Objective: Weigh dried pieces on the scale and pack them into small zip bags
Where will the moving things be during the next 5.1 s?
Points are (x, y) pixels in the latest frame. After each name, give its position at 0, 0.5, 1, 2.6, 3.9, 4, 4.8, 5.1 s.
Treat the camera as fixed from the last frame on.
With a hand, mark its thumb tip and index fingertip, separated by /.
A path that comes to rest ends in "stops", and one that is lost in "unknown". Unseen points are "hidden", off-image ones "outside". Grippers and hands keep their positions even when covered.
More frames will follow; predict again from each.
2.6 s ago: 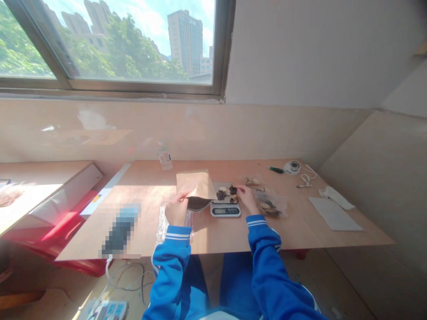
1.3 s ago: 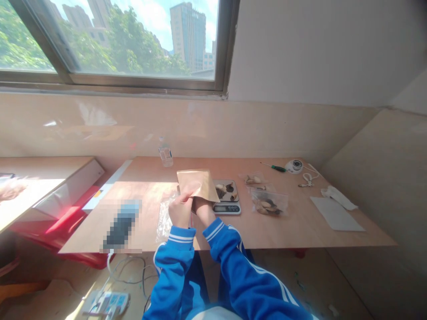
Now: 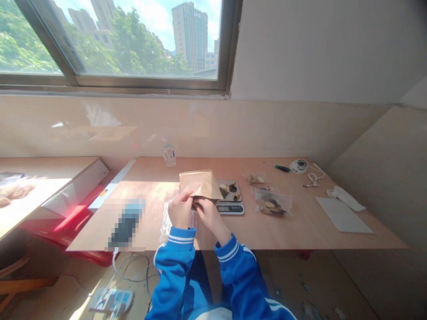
kraft paper pouch with red label: (199, 186) (199, 187) (199, 188) (199, 186) (198, 187) (198, 187) (195, 170) (195, 170)
small dark dried piece: (196, 204) (228, 193) (233, 191) hidden hidden hidden hidden hidden
small dark dried piece: hidden hidden hidden (195, 205) (233, 189) (233, 189) hidden hidden
left hand: (189, 198)/(193, 192) (186, 196)/(189, 190) (186, 197)/(189, 191) (188, 199)/(190, 193) (185, 197)/(188, 191) (186, 193)/(189, 188) (192, 201)/(191, 198) (191, 215)/(191, 214)
right hand: (197, 205)/(189, 201) (232, 196)/(229, 195) (238, 194)/(233, 190) (197, 207)/(188, 206) (235, 196)/(228, 191) (242, 194)/(235, 190) (258, 199)/(249, 196) (248, 201)/(240, 199)

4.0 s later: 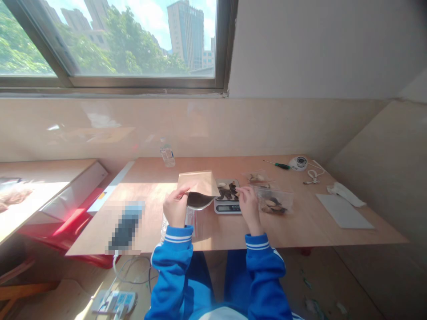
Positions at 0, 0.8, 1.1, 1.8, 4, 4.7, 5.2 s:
kraft paper pouch with red label: (198, 187) (194, 170) (194, 170) (194, 170) (199, 188) (197, 173) (195, 171)
small clear zip bag: hidden (185, 204) (186, 203) (175, 195) hidden hidden hidden
dark dried slice: hidden hidden hidden hidden hidden (234, 193) (254, 206)
left hand: (185, 194)/(189, 188) (192, 201)/(191, 199) (192, 215)/(191, 215) (175, 196)/(174, 192) (190, 203)/(192, 199) (184, 169)/(179, 163) (233, 199)/(231, 191)
right hand: (242, 193)/(235, 189) (258, 198)/(250, 195) (248, 200)/(240, 199) (203, 221)/(198, 224) (195, 196)/(191, 195) (235, 188)/(229, 191) (259, 203)/(256, 206)

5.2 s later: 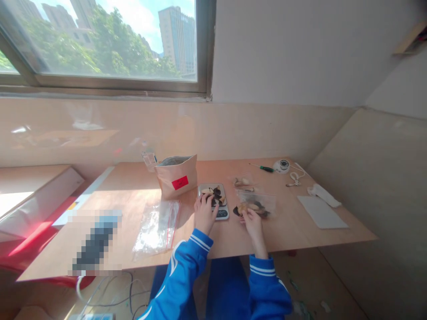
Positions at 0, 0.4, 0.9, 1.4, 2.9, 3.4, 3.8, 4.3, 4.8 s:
small clear zip bag: hidden hidden hidden hidden (193, 206) (201, 224) (198, 226) (197, 234) (192, 230)
dark dried slice: hidden (213, 203) (209, 223) (245, 228) stops
left hand: (216, 206)/(215, 197) (215, 205)/(218, 202) (211, 225)/(210, 220) (247, 230)/(249, 226) (200, 230)/(198, 219) (196, 230)/(199, 227) (192, 230)/(194, 227) (193, 233)/(192, 238) (180, 226)/(179, 230)
right hand: (242, 209)/(241, 211) (245, 210)/(242, 211) (219, 193)/(218, 190) (261, 214)/(256, 212) (196, 217)/(194, 221) (199, 223)/(196, 227) (196, 224)/(201, 229) (193, 230)/(201, 233) (204, 222)/(207, 227)

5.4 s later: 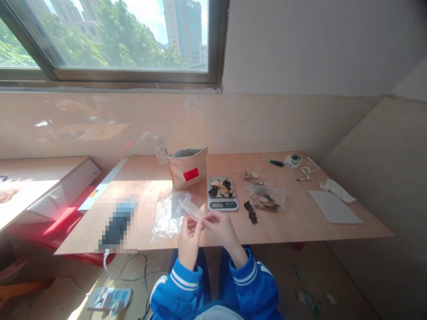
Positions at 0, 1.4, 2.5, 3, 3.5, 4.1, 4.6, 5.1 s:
small clear zip bag: (192, 212) (205, 207) (204, 210) stops
handful of tan dried slices: (224, 190) (226, 184) (205, 209) (204, 212) (205, 214) (201, 213) hidden hidden
handful of mixed dried slices: (214, 188) (214, 188) (214, 188) (213, 187) (203, 200) hidden hidden hidden
brown dried slice: hidden hidden (225, 182) (225, 182) (225, 182) (225, 184) (208, 196) hidden
left hand: (202, 220)/(198, 224) (196, 200)/(198, 212) (193, 205)/(199, 213) (192, 208)/(197, 219) (193, 209)/(198, 218) (191, 210)/(196, 223) (194, 208)/(199, 220) (190, 206)/(192, 204)
right hand: (200, 220)/(202, 222) (224, 188)/(225, 187) (206, 191)/(200, 191) (212, 187)/(211, 181) (198, 204)/(199, 196) (226, 186)/(222, 183) (212, 191)/(208, 186) (207, 220)/(209, 201)

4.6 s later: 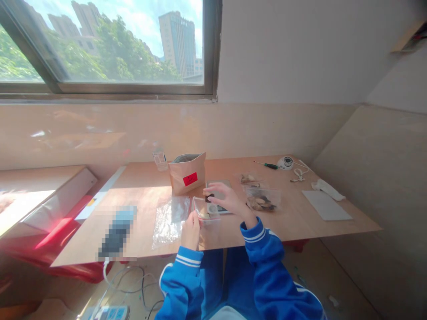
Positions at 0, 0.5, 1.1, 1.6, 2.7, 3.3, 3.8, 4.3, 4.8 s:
small clear zip bag: (206, 212) (206, 213) (213, 213) (219, 219) (219, 216) (219, 218) (220, 219) (217, 221) (216, 221)
left hand: (194, 212)/(200, 223) (191, 210)/(192, 208) (199, 202)/(199, 206) (201, 206)/(200, 207) (202, 210)/(201, 210) (207, 211)/(205, 211) stops
right hand: (212, 193)/(208, 188) (208, 222)/(209, 204) (229, 203)/(226, 206) (234, 208)/(232, 210) (239, 205)/(236, 205) (234, 207)/(233, 207) (236, 207)/(235, 208) (227, 210)/(226, 210) (224, 210)/(224, 201)

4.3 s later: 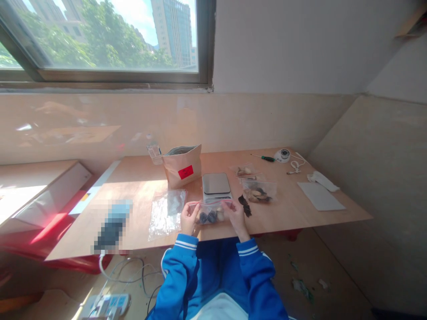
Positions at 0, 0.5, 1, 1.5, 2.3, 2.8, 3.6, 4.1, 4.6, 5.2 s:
small clear zip bag: (212, 213) (210, 213) (207, 216) (207, 220) (253, 189) (261, 187) stops
dark dried slice: (243, 201) (243, 201) (243, 201) (243, 201) (243, 201) (243, 201) (222, 176) (213, 181) stops
dark dried slice: (248, 211) (248, 211) (248, 211) (248, 211) (248, 211) (248, 211) (245, 211) (244, 211) (227, 179) (218, 181)
left hand: (200, 204)/(198, 204) (201, 205)/(200, 206) (204, 209)/(203, 208) (202, 209)/(201, 209) (179, 200)/(183, 203) (184, 201)/(186, 205) (180, 203)/(183, 207) (178, 202)/(181, 207) (179, 204)/(182, 209) (168, 163)/(162, 162)
right hand: (223, 202)/(222, 202) (219, 203)/(219, 193) (209, 204)/(207, 210) (209, 208)/(209, 212) (262, 177)/(262, 181) (254, 195)/(254, 187) (222, 176)/(217, 175) (242, 214)/(239, 208) (229, 180)/(226, 178) (260, 244)/(254, 241)

